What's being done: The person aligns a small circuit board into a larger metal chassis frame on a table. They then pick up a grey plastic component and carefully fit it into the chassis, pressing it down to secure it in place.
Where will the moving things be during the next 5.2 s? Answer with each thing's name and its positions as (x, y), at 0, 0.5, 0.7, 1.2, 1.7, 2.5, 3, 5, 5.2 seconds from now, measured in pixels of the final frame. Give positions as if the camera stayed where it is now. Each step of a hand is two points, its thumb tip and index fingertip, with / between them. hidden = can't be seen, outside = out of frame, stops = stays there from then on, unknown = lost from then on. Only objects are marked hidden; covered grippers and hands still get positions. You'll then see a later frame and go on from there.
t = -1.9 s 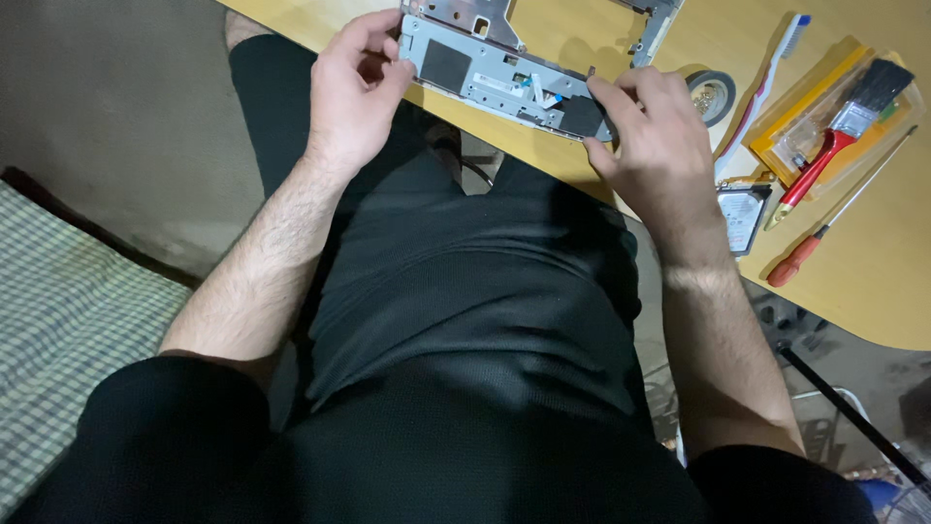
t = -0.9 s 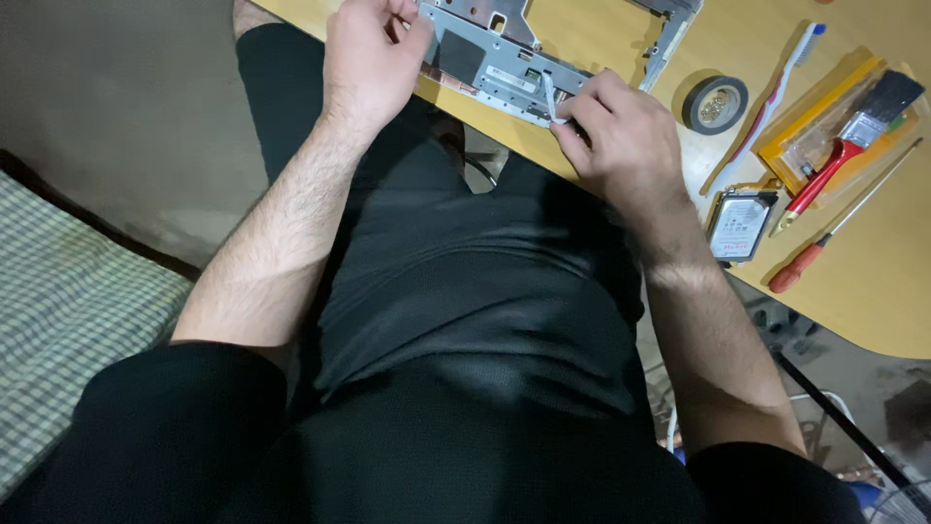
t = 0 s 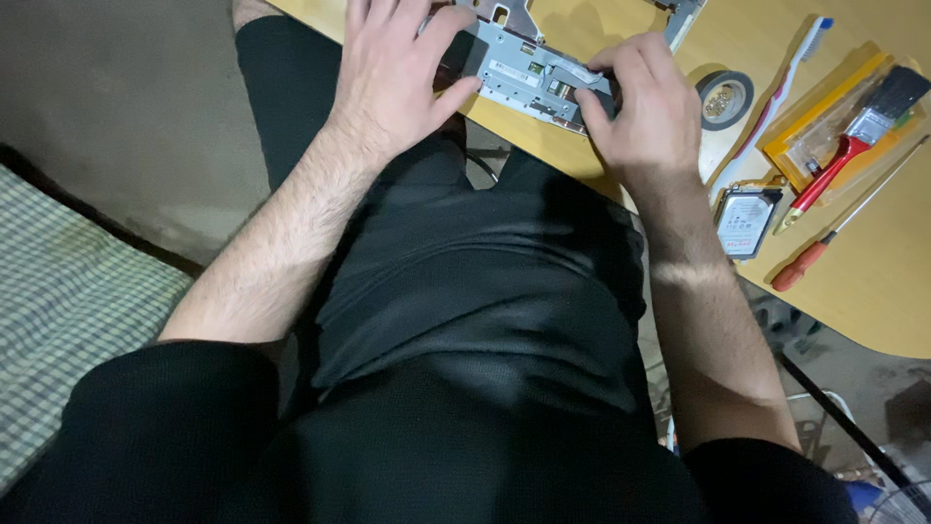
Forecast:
grey metal bracket plate with two black pads: (521, 70) (518, 69) (517, 71) (516, 75) (529, 88) (532, 83) (545, 87) (523, 78) (519, 81)
left hand: (476, 80)/(466, 22) (473, 78)/(454, 26) (471, 78)/(452, 30) (490, 95)/(486, 40) (515, 96)/(527, 47) (519, 91)/(539, 43) (520, 54)/(521, 52) (480, 93)/outside (479, 91)/(436, 6)
right hand: (583, 91)/(596, 68) (553, 120)/(572, 50) (548, 121)/(564, 50) (532, 85)/(541, 76) (567, 70)/(568, 72) (569, 71)/(576, 51) (561, 118)/(575, 58) (593, 137)/(606, 77) (601, 135)/(604, 78)

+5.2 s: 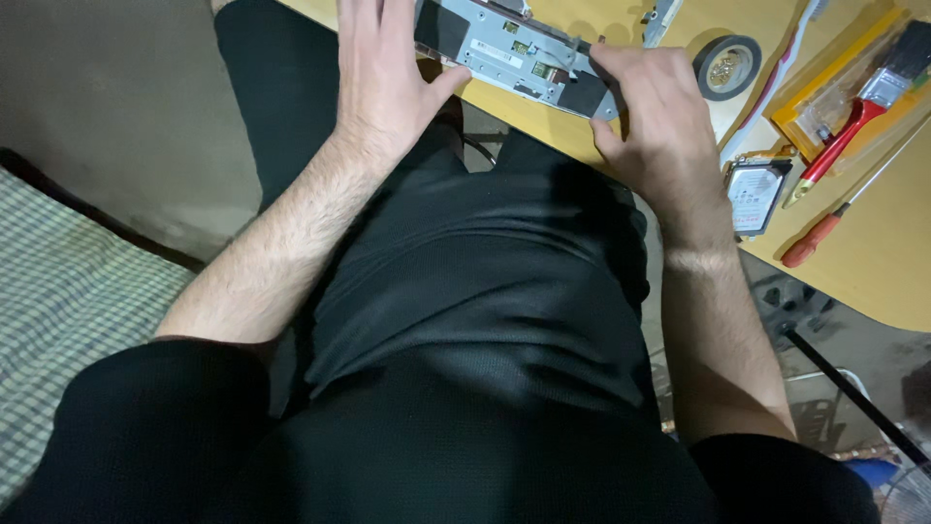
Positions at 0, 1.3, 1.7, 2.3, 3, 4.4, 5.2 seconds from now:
left hand: (469, 70)/outside (400, 33)/outside (396, 32)/outside (397, 29)/outside (479, 63)/(504, 13) (478, 70)/(486, 6) (477, 74)/(486, 7)
right hand: (598, 110)/(598, 47) (609, 116)/(636, 78) (605, 119)/(633, 82) (609, 118)/(631, 72) (602, 116)/(628, 57) (600, 117)/(619, 62) (600, 116)/(618, 68)

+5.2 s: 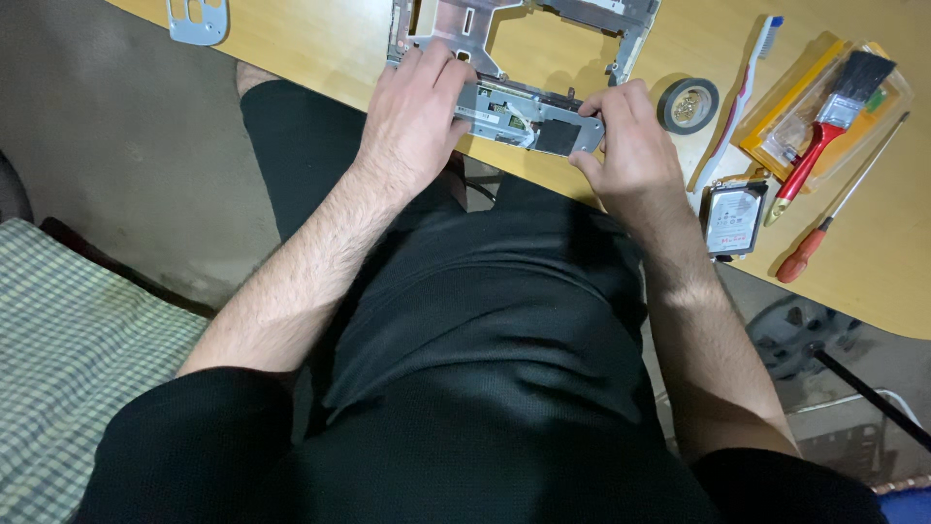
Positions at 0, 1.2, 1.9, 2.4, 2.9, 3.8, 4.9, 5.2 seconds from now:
left hand: (464, 130)/(466, 77) (463, 126)/(469, 82) (387, 88)/(384, 72) (455, 131)/(460, 88) (468, 130)/(479, 104) (463, 132)/(472, 87) (453, 134)/(467, 79) (454, 135)/(472, 75)
right hand: (575, 158)/(586, 117) (570, 158)/(584, 122) (585, 149)/(597, 127) (581, 153)/(596, 123) (582, 154)/(594, 118) (582, 156)/(590, 116) (601, 140)/(592, 117) (603, 141)/(596, 118)

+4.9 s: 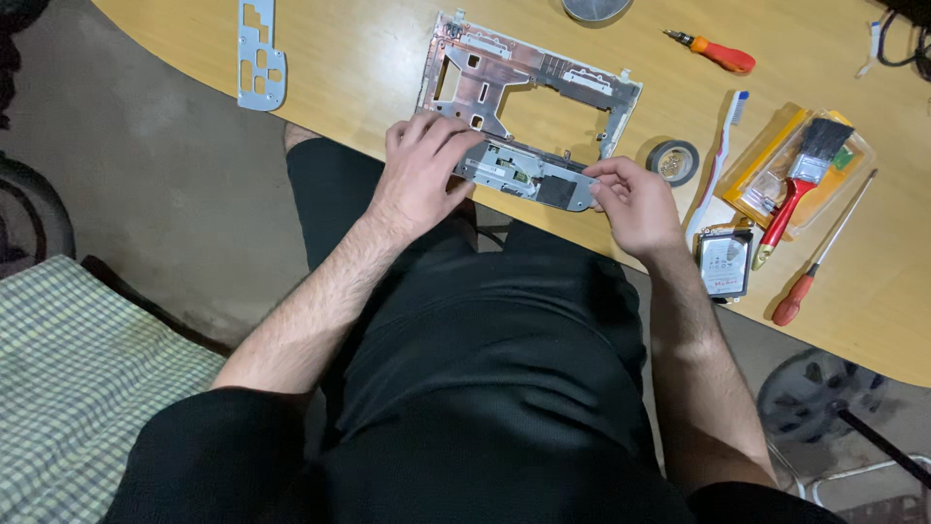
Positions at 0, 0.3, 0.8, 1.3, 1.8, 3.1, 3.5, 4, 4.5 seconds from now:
grey metal bracket plate with two black pads: (506, 169) (508, 171) (509, 169) (506, 170) (504, 173) (503, 182) (503, 182) (508, 188) (510, 188)
right hand: (596, 190)/(588, 171) (598, 191)/(591, 172) (595, 188)/(594, 171) (556, 184)/(555, 174) (540, 170)/(538, 170) (518, 176)/(522, 181) (522, 185)/(514, 162) (530, 178)/(525, 158) (506, 159)/(506, 147)

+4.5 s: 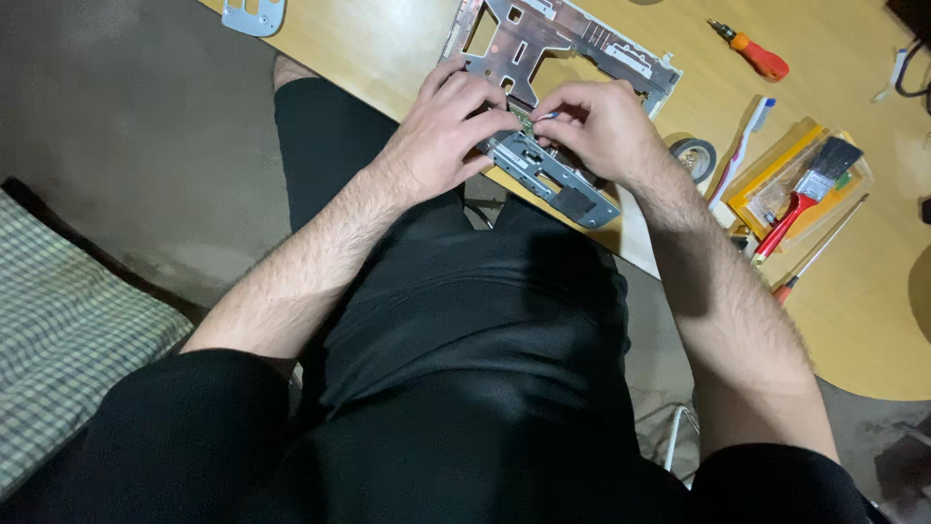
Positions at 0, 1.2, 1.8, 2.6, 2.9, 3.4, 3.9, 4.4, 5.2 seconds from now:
grey metal bracket plate with two black pads: (531, 164) (532, 166) (532, 164) (526, 158) (524, 160) (529, 155) (532, 148) (537, 151) (547, 154)
left hand: (497, 159)/(516, 123) (499, 156)/(520, 121) (499, 163)/(526, 118) (498, 156)/(520, 114) (496, 153)/(515, 114) (498, 146)/(513, 108) (493, 156)/(513, 108) (519, 164)/(509, 123) (515, 133)/(509, 126)
right hand: (530, 132)/(532, 119) (531, 140)/(533, 135) (530, 138)/(530, 132) (521, 143)/(528, 129) (528, 124)/(529, 128) (525, 114)/(529, 113) (631, 130)/(628, 124) (592, 193)/(612, 162) (597, 200)/(617, 156)

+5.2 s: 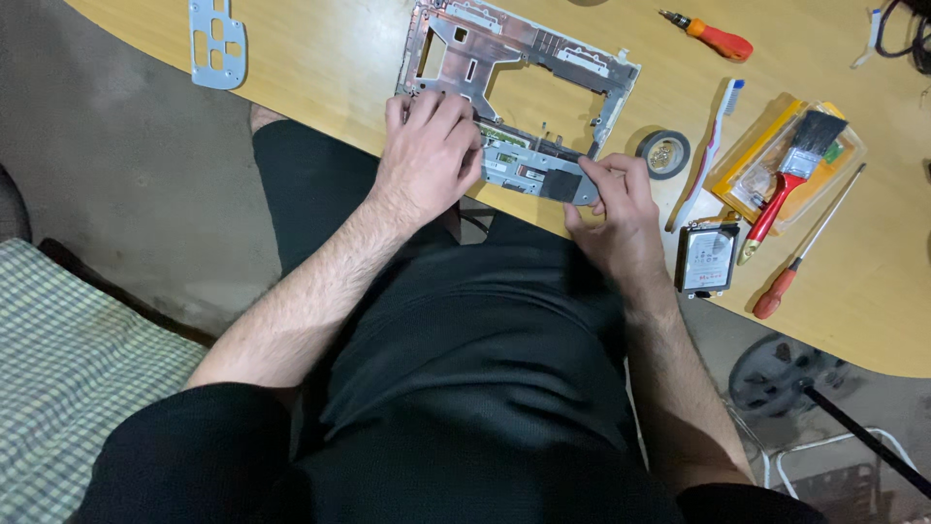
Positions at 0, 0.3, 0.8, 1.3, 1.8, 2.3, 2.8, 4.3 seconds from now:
left hand: (478, 150)/(470, 143) (489, 155)/(482, 139) (475, 135)/(488, 126) (499, 142)/(491, 128) (497, 158)/(494, 156) (499, 149)/(500, 137) (448, 114)/(443, 111) (416, 139)/(409, 116)
right hand: (569, 204)/(581, 160) (568, 205)/(582, 160) (570, 202)/(580, 161) (571, 202)/(582, 161) (573, 209)/(585, 169) (574, 206)/(587, 171) (572, 208)/(588, 172) (574, 205)/(599, 167)

